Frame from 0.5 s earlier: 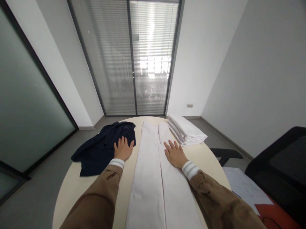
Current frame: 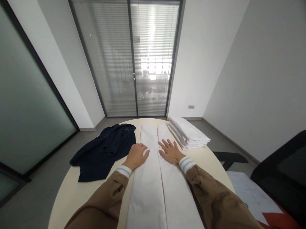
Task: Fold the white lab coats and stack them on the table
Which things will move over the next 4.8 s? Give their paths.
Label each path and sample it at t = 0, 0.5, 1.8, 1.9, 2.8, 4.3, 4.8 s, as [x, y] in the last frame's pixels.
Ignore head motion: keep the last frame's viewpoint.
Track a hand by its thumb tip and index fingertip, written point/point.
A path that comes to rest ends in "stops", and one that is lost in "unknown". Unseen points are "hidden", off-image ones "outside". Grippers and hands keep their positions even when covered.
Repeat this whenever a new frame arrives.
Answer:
white lab coat: [159, 173] [159, 173] [155, 164] [155, 163] [159, 176] [159, 180] [159, 184]
left hand: [149, 152]/[148, 149] [148, 151]/[149, 144] [147, 128]/[145, 127] [149, 127]/[148, 125] [149, 137]/[148, 134] [147, 150]/[142, 145] [139, 154]/[141, 145]
right hand: [159, 151]/[159, 142] [152, 153]/[152, 144] [153, 152]/[152, 143] [153, 152]/[152, 143] [174, 135]/[173, 123] [171, 153]/[165, 147] [174, 157]/[169, 151]

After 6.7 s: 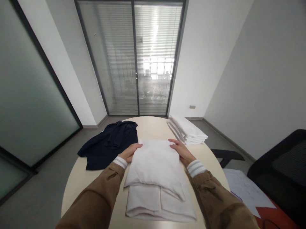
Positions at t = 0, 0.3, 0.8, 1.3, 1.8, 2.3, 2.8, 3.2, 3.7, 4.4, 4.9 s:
white lab coat: [157, 173] [159, 172] [157, 170] [159, 166] [160, 166] [162, 169] [158, 163] [156, 159] [156, 157] [156, 154] [155, 148]
left hand: [145, 146]/[148, 146] [145, 153]/[147, 143] [145, 144]/[146, 139] [146, 143]/[141, 137] [148, 160]/[143, 144] [148, 170]/[143, 150] [146, 162]/[146, 151] [146, 161]/[147, 155] [142, 185]/[148, 160] [142, 178]/[146, 157] [141, 160]/[143, 151]
right hand: [170, 146]/[169, 141] [169, 147]/[169, 139] [169, 148]/[169, 139] [170, 146]/[170, 138] [172, 146]/[171, 142] [172, 148]/[170, 143] [173, 149]/[171, 141] [171, 150]/[167, 147] [171, 153]/[166, 149] [168, 156]/[165, 147] [169, 149]/[169, 142]

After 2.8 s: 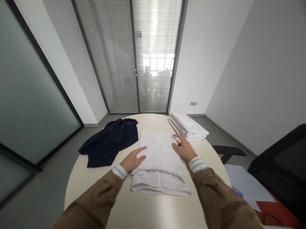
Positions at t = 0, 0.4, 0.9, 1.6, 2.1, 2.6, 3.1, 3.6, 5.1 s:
white lab coat: [159, 159] [157, 155] [157, 154] [157, 150] [155, 145] [156, 144] [157, 146] [157, 146] [157, 171]
left hand: [146, 158]/[146, 147] [147, 158]/[147, 152] [143, 180]/[148, 156] [142, 174]/[146, 154] [142, 157]/[143, 147] [143, 152]/[144, 149] [144, 167]/[143, 163] [144, 163]/[139, 163] [151, 154]/[154, 151]
right hand: [174, 145]/[172, 137] [172, 146]/[168, 143] [172, 149]/[167, 145] [169, 153]/[166, 143] [170, 146]/[169, 138] [171, 147]/[173, 140] [173, 157]/[167, 147] [171, 151]/[171, 146] [161, 155]/[159, 143]

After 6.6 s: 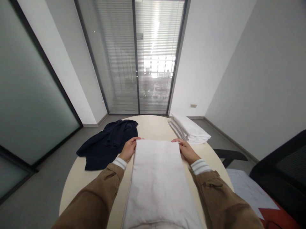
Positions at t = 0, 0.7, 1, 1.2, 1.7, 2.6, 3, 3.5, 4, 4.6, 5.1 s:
white lab coat: [159, 179] [159, 178] [159, 178] [161, 170] [158, 164] [158, 160] [160, 163] [161, 161] [158, 160] [163, 166] [163, 164]
left hand: [140, 140]/[140, 139] [141, 140]/[141, 137] [140, 138]/[140, 135] [146, 144]/[145, 139] [143, 146]/[143, 140] [144, 149]/[143, 143] [142, 149]/[142, 145] [142, 146]/[144, 147] [142, 143]/[143, 142] [145, 153]/[144, 152] [143, 150]/[145, 147]
right hand: [174, 144]/[172, 143] [173, 140]/[172, 139] [170, 144]/[169, 141] [173, 140]/[173, 137] [170, 147]/[169, 140] [172, 152]/[169, 145] [177, 152]/[177, 151] [173, 150]/[171, 145] [174, 147]/[172, 147] stops

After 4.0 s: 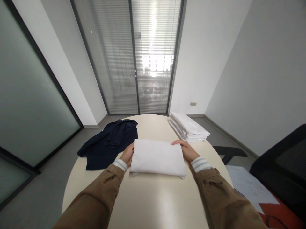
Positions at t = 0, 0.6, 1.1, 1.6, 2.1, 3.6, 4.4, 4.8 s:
white lab coat: [158, 158] [163, 164] [163, 162] [162, 160] [163, 159] [164, 157] [162, 150] [163, 151]
left hand: [141, 142]/[143, 142] [145, 151]/[144, 151] [143, 149]/[145, 146] [145, 149]/[145, 144] [164, 180]/[169, 159] [152, 157]/[146, 145] [149, 150]/[145, 145] [145, 148]/[143, 146]
right hand: [173, 145]/[172, 145] [175, 144]/[175, 145] [175, 144]/[174, 144] [177, 140]/[172, 141] [172, 144]/[170, 141] [172, 153]/[170, 148] [175, 149]/[173, 142] [177, 151]/[173, 142]

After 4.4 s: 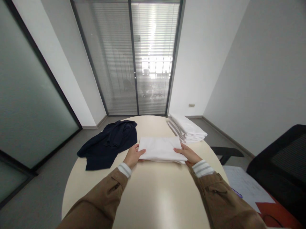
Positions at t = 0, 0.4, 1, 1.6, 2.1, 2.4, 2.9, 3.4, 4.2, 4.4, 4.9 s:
white lab coat: [161, 149] [161, 150] [174, 111] [187, 118] [187, 118] [185, 120] stops
navy blue garment: [109, 144] [109, 144] [109, 144] [109, 144] [109, 144] [109, 144] [109, 144] [109, 144] [123, 144] [132, 146] [134, 146]
left hand: [148, 149]/[144, 145] [144, 148]/[142, 146] [151, 157]/[151, 147] [150, 159]/[153, 150] [150, 160]/[152, 150] [150, 160]/[152, 151] [150, 160]/[153, 151] [147, 155]/[150, 150] [143, 150]/[143, 150] [154, 159]/[157, 154] [145, 152]/[141, 145]
right hand: [173, 148]/[171, 142] [174, 150]/[171, 142] [186, 117]/[189, 110] [187, 120]/[191, 118] [191, 126]/[198, 121] [189, 123]/[194, 119] [177, 119]/[177, 116] [178, 119]/[178, 118] [158, 144]/[158, 144] [156, 148]/[157, 144] [159, 141]/[159, 141]

